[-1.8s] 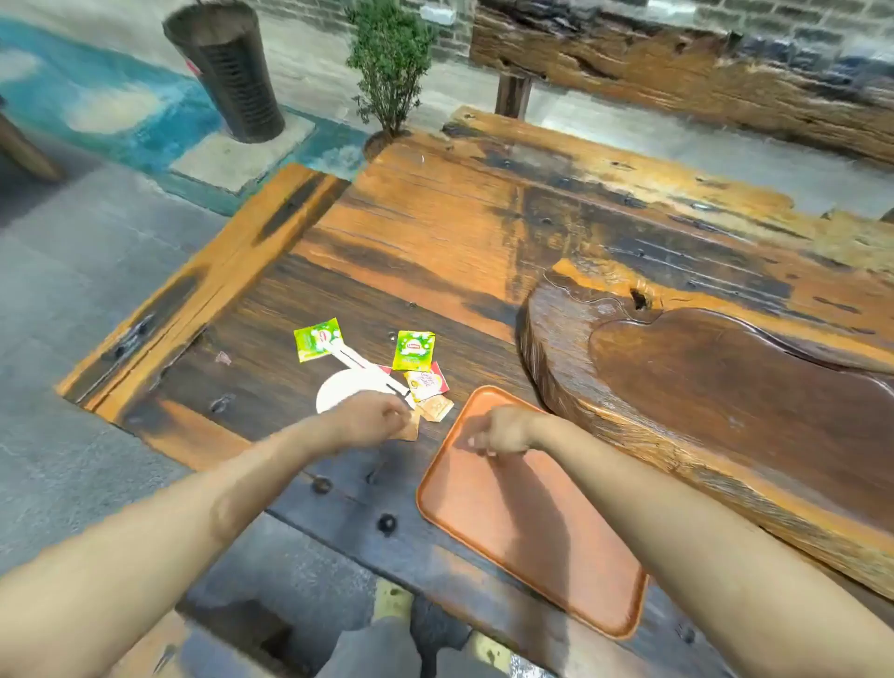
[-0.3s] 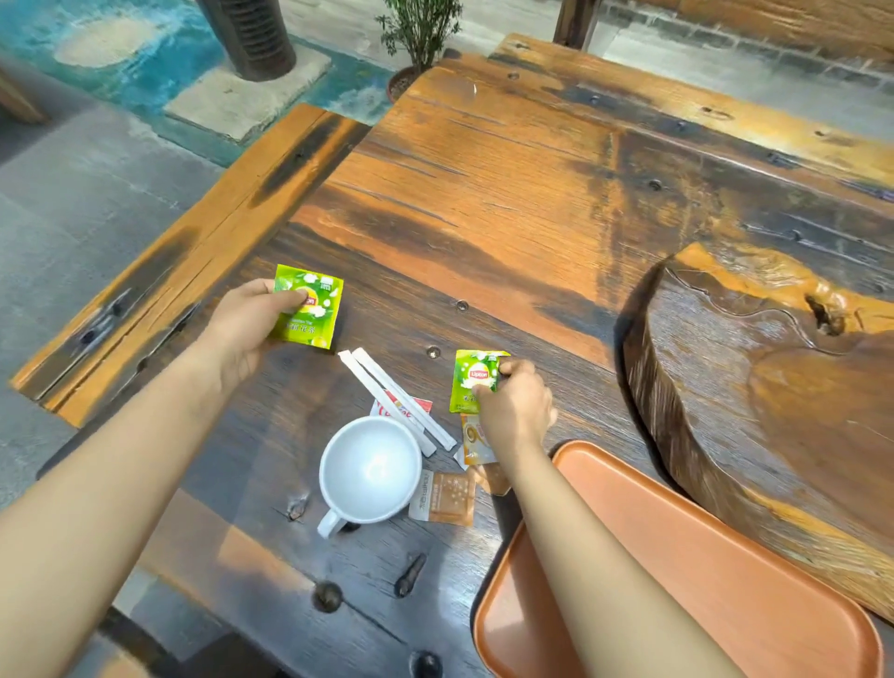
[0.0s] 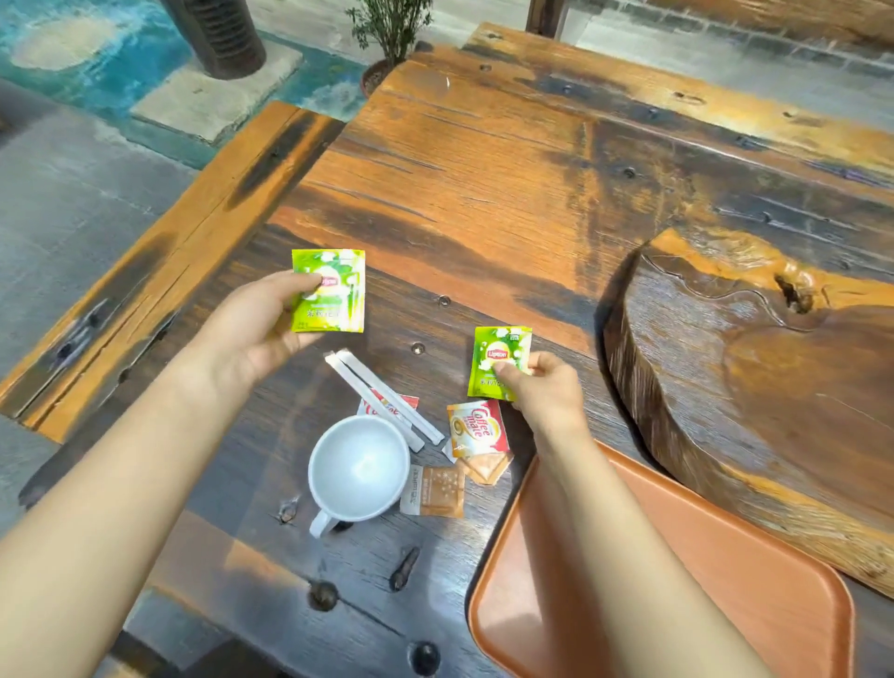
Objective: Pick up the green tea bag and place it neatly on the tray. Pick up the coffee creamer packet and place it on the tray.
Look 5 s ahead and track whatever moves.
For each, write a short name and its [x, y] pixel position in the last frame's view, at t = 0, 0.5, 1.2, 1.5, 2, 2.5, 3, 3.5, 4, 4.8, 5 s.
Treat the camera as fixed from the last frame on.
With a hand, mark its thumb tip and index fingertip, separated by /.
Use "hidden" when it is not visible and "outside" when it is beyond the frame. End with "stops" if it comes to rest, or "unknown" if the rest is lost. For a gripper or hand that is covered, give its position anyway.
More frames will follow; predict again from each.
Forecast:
green tea bag: [328, 291] [508, 405] [542, 472] [557, 483] [641, 526] [659, 530] [647, 514] [643, 513] [652, 518] stops
green tea bag: [500, 361] [589, 500] [591, 487] [609, 489] [609, 472] [610, 489] [598, 484] stops
coffee creamer packet: [478, 428] [478, 428] [478, 428] [478, 428] [478, 428] [478, 428] [478, 428] [478, 428] [478, 428] [482, 414] [510, 416]
coffee creamer packet: [388, 407] [388, 407] [388, 407] [388, 407] [388, 407] [388, 407] [388, 407] [388, 407] [392, 407] [398, 408] [403, 393]
paper-wrapped straw: [374, 401] [374, 401] [374, 401] [374, 401] [374, 401] [374, 401] [374, 401] [374, 401] [374, 401] [398, 415] [364, 396]
paper-wrapped straw: [391, 396] [391, 396] [391, 396] [391, 396] [391, 396] [391, 396] [391, 396] [391, 396] [391, 396] [411, 414] [382, 385]
left hand: [323, 279]/[325, 271] [496, 392]/[508, 381] [528, 456]/[542, 448] [546, 466]/[555, 454] [605, 523]/[620, 510] [589, 510]/[601, 476] [588, 517]/[591, 487] [589, 517]/[592, 488] [463, 387]/[475, 365] [383, 413]/[391, 390] [394, 399]/[390, 379]
right hand: [494, 364]/[508, 369] [585, 507]/[613, 500] [576, 518]/[596, 480] [607, 502]/[611, 467] [656, 528]/[670, 520] [668, 539]/[682, 540] [633, 536]/[649, 494] [629, 541]/[646, 502] [550, 460]/[557, 463] [491, 416]/[492, 408] [514, 407]/[518, 405]

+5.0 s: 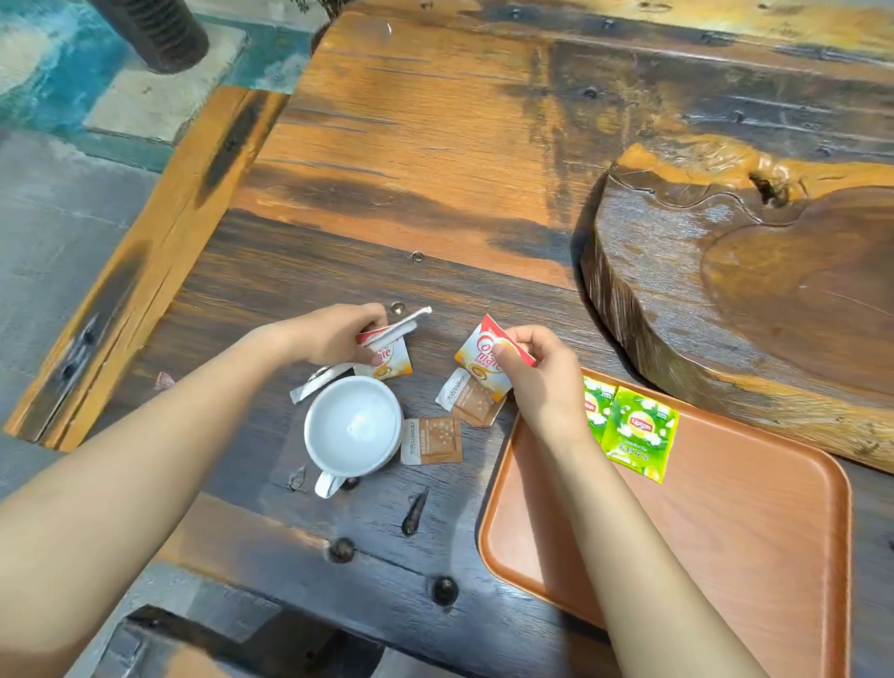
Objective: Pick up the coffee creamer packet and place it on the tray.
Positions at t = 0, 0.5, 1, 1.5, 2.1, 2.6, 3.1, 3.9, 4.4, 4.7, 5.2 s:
coffee creamer packet: [490, 355] [591, 447] [570, 476] [553, 483] [557, 481] [558, 484] [560, 486] [555, 482] [556, 483] [559, 482] [553, 478]
coffee creamer packet: [387, 352] [440, 277] [462, 302] [468, 304] [536, 437] [619, 508] [648, 515] [626, 506] [621, 506] [626, 509] [637, 518]
brown sugar packet: [432, 440] [432, 440] [432, 440] [432, 440] [432, 440] [432, 440] [432, 440] [432, 440] [432, 440] [432, 440] [449, 456]
paper-wrapped straw: [349, 361] [408, 293] [468, 371] stops
paper-wrapped straw: [366, 348] [410, 274] [466, 357] stops
left hand: [380, 360]/[372, 340] [426, 272]/[432, 259] [462, 285]/[454, 290] [445, 295]/[459, 277] [519, 426]/[533, 413] [596, 495]/[615, 475] [555, 494]/[568, 457] [549, 519]/[557, 474] [547, 517]/[558, 476] [550, 510]/[559, 466] [446, 471]/[450, 433]
right hand: [495, 346]/[497, 343] [596, 431]/[600, 427] [575, 473]/[573, 457] [549, 523]/[558, 482] [557, 502]/[564, 470] [640, 502]/[646, 497] [646, 511]/[658, 514] [618, 518]/[630, 498] [615, 521]/[623, 499] [618, 516]/[626, 498] [488, 384]/[491, 367]

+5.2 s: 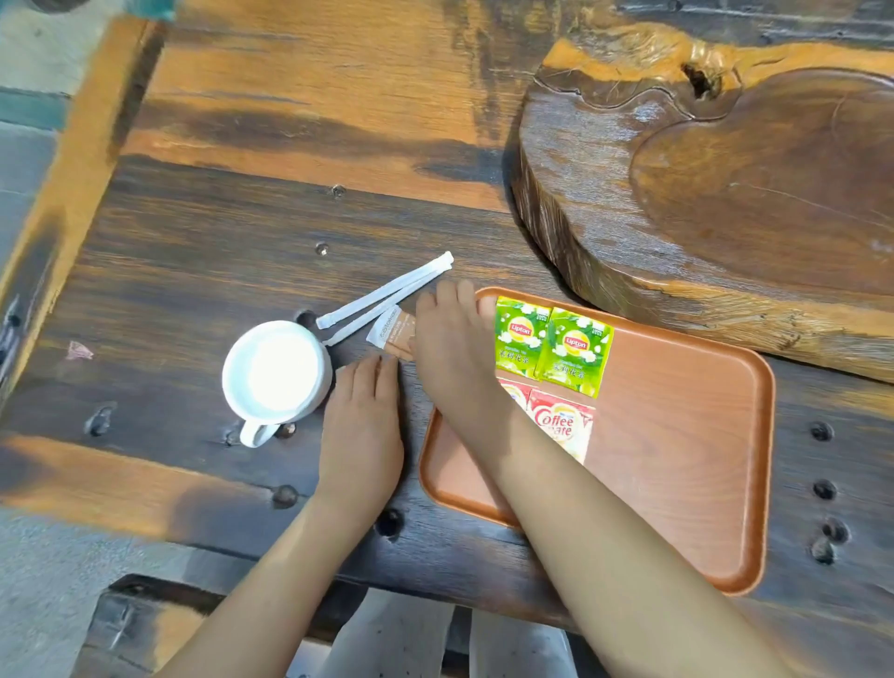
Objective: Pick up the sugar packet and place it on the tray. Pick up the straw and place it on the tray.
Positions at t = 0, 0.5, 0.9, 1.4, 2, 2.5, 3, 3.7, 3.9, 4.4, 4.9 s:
brown sugar packet: [394, 331] [467, 343] [492, 479] [470, 478] [492, 496] [473, 478] stops
brown sugar packet: [384, 394] [402, 408] [391, 410] [398, 409] [506, 453] [534, 496] [525, 494] [535, 500] stops
paper-wrapped straw: [388, 305] [388, 305] [388, 305] [388, 305] [388, 305] [388, 305] [388, 305] [388, 305] [413, 287] [416, 268] [536, 307]
paper-wrapped straw: [384, 291] [384, 291] [384, 291] [384, 291] [384, 291] [384, 291] [384, 291] [384, 291] [409, 276] [411, 268] [521, 304]
left hand: [378, 408]/[386, 372] [389, 405]/[389, 406] [384, 384]/[389, 364] [405, 405]/[409, 374] [503, 460]/[510, 423] [475, 505]/[483, 474] [470, 501]/[484, 476] [398, 316]/[396, 282] [386, 304]/[372, 273] [387, 289]/[388, 283] [528, 322]/[529, 317]
right hand: [419, 318]/[422, 300] [486, 350]/[489, 345] [503, 490]/[505, 488] [492, 497]/[478, 468] [528, 450]/[532, 443] [557, 503]/[556, 494] [534, 508]/[534, 476] [508, 339]/[506, 320] [440, 272]/[437, 241] [434, 264]/[436, 257] [545, 277]/[552, 277]

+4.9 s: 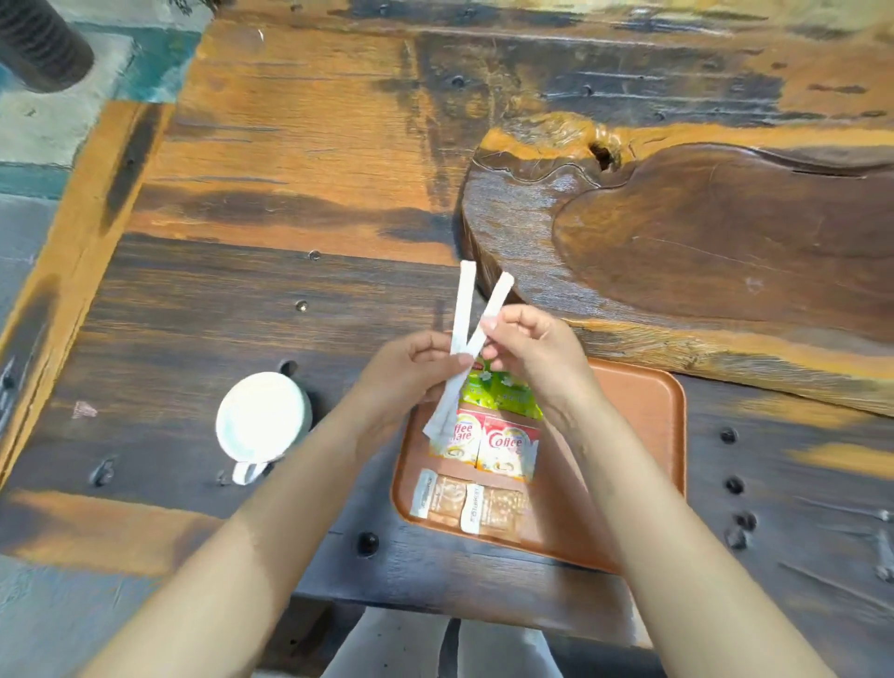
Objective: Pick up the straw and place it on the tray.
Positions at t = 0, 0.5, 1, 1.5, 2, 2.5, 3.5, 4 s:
paper-wrapped straw: [471, 351] [602, 477] [590, 461] [588, 461] [615, 471] stops
paper-wrapped straw: [458, 350] [496, 457] [536, 474] [553, 500] [617, 543] [664, 546] [637, 469] outside
left hand: [470, 362]/[469, 358] [469, 418]/[478, 422] [482, 435]/[494, 435] [485, 455]/[501, 457] [557, 496]/[562, 487] [608, 537]/[605, 519] [392, 464]/[403, 441] [391, 459]/[407, 441]
right hand: [482, 324]/[484, 326] [598, 439]/[608, 446] [582, 426]/[592, 424] [585, 466]/[578, 436] [581, 460]/[561, 457] [612, 496]/[623, 501] [635, 452]/[637, 445] [640, 451]/[640, 447]

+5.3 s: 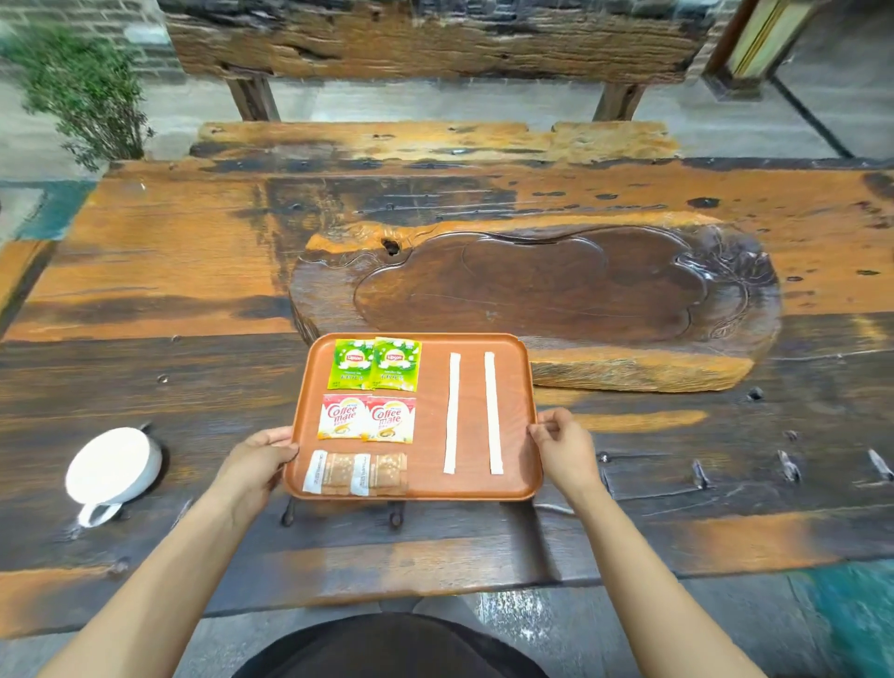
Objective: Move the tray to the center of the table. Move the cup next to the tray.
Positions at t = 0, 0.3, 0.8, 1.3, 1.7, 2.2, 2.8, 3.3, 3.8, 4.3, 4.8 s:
orange plastic tray: [415, 415] [458, 365] [511, 304] [537, 310] [539, 306] [539, 306] [540, 302] [547, 289] stops
white cup: [113, 468] [113, 468] [113, 468] [113, 468] [113, 468] [113, 468] [113, 468] [113, 468] [113, 468] [115, 464] [171, 427]
left hand: [298, 453]/[308, 434] [341, 391]/[348, 376] [406, 312]/[411, 302] [447, 313]/[448, 306] [455, 307]/[453, 300] [458, 308]/[453, 300] [456, 315]/[450, 302] [350, 389]/[356, 383] [248, 517]/[219, 487] [104, 507]/[106, 507] [169, 462]/[171, 469]
right hand: [536, 425]/[535, 423] [575, 374]/[574, 371] [611, 307]/[607, 307] [631, 302]/[629, 303] [634, 296]/[630, 295] [634, 292]/[632, 291] [639, 307]/[628, 296] [503, 346]/[501, 333] [314, 452]/[310, 410] [311, 452]/[311, 411] [332, 447]/[321, 412]

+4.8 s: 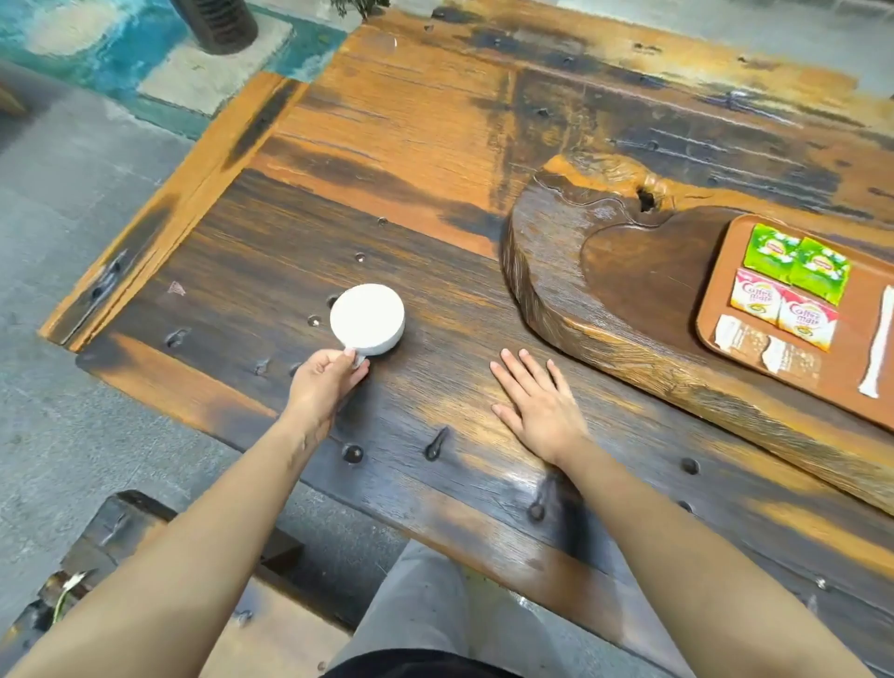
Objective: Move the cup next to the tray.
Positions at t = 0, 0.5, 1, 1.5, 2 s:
white cup: [367, 319] [577, 263] [648, 265] [644, 254] [657, 250]
left hand: [353, 350]/[355, 360] [535, 269]/[534, 279] [606, 253]/[610, 262] [606, 236]/[612, 247] [620, 233]/[625, 244]
right hand: [495, 403]/[495, 361] [587, 435]/[592, 396] [630, 447]/[647, 413] stops

